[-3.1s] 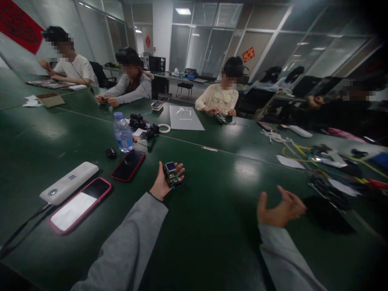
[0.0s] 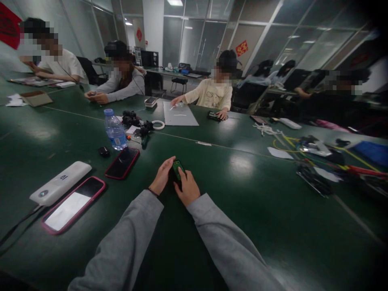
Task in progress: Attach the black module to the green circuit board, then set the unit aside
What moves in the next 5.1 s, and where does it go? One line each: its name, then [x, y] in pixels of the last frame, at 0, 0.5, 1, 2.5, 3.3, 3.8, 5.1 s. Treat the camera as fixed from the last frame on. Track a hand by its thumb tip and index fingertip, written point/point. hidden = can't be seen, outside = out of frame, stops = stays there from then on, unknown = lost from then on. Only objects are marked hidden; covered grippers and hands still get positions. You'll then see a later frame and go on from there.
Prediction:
left hand: [172, 161]/[175, 157] [173, 163]/[175, 158] [175, 165]/[172, 157] [177, 169]/[173, 157] [171, 162]/[172, 157] [172, 162]/[172, 158] [175, 166]/[174, 160]
right hand: [178, 180]/[181, 167] [173, 184]/[182, 170] [177, 182]/[183, 169] [176, 180]/[182, 167] [176, 182]/[177, 170] [175, 182]/[176, 171] [187, 172]/[181, 170]

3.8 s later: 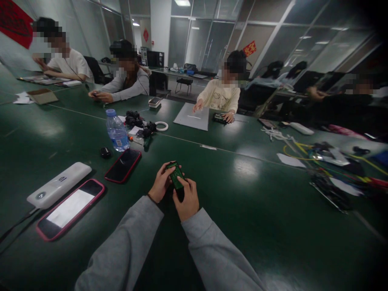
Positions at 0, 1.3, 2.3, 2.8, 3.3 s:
black module casing: [177, 178] [182, 172] [183, 176] [177, 179] [180, 180]
left hand: [175, 168]/[175, 163] [178, 172]/[177, 164] [179, 172]/[178, 164] [169, 164]/[184, 170] [170, 165]/[184, 169]
right hand: [177, 190]/[179, 178] [190, 179]/[184, 176] [186, 181]/[187, 175] [181, 181]/[180, 177] [179, 180]/[180, 178]

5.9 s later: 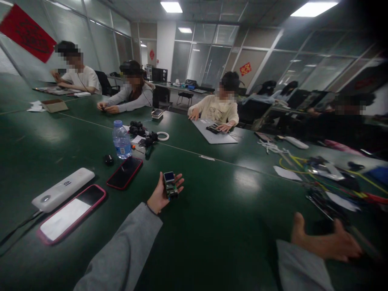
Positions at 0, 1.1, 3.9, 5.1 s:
green circuit board: [170, 184] [189, 183] [287, 204] [177, 181]
black module casing: [324, 229] [324, 229] [282, 207] [177, 188]
left hand: [164, 173]/[174, 175] [166, 171]/[184, 172] [167, 173]/[175, 172] [180, 183]/[174, 171]

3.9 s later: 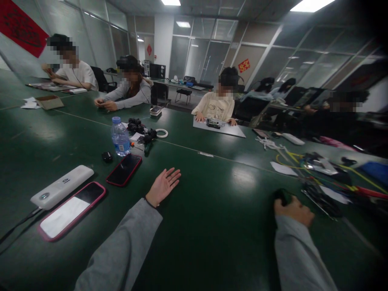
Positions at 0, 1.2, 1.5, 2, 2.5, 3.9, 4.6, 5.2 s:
green circuit board: [283, 197] [177, 176] [178, 177] [179, 177] [180, 177] [176, 177] stops
black module casing: [279, 200] [178, 181] [181, 179] [182, 177] [183, 175] [180, 173] [177, 174] [176, 175]
left hand: [167, 169]/[174, 168] [180, 179]/[174, 167] [180, 179]/[173, 164] [181, 180]/[175, 163] [181, 180]/[175, 163] [173, 169]/[172, 164] stops
right hand: [269, 194]/[280, 192] [179, 185]/[185, 176] [177, 186]/[185, 178] [177, 187]/[186, 178] [178, 186]/[186, 177] [178, 184]/[184, 176] [178, 185]/[182, 176] [177, 185]/[181, 176]

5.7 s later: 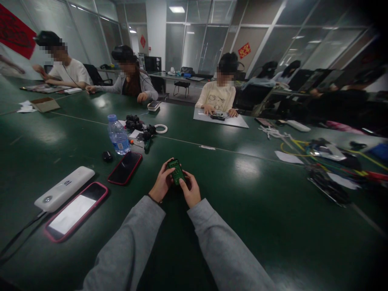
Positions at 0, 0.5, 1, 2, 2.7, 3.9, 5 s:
green circuit board: [176, 172] [176, 173] [176, 174] hidden hidden hidden [179, 186]
black module casing: [177, 173] [177, 173] [176, 174] [169, 175] [173, 176] [186, 171] [181, 181]
left hand: [175, 169]/[173, 159] [173, 167]/[172, 160] [172, 167]/[171, 160] [155, 162]/[171, 160] [164, 162]/[180, 164] [179, 170]/[180, 165] [177, 169]/[184, 168]
right hand: [181, 180]/[183, 171] [180, 180]/[182, 172] [179, 180]/[182, 171] [171, 188]/[179, 173] [177, 181]/[180, 174] [184, 177]/[192, 167] [189, 177]/[186, 174]

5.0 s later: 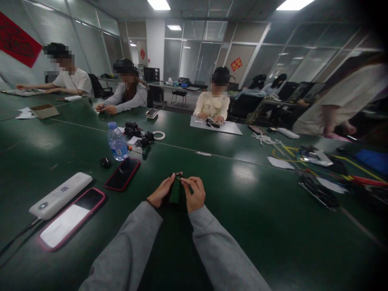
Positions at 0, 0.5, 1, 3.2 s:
green circuit board: [176, 191] [177, 189] [188, 190] [184, 190]
black module casing: [178, 186] [169, 186] hidden [302, 210]
right hand: [186, 182]/[182, 179] [189, 182]/[184, 179] [194, 178]/[192, 178] [282, 196]/[299, 194]

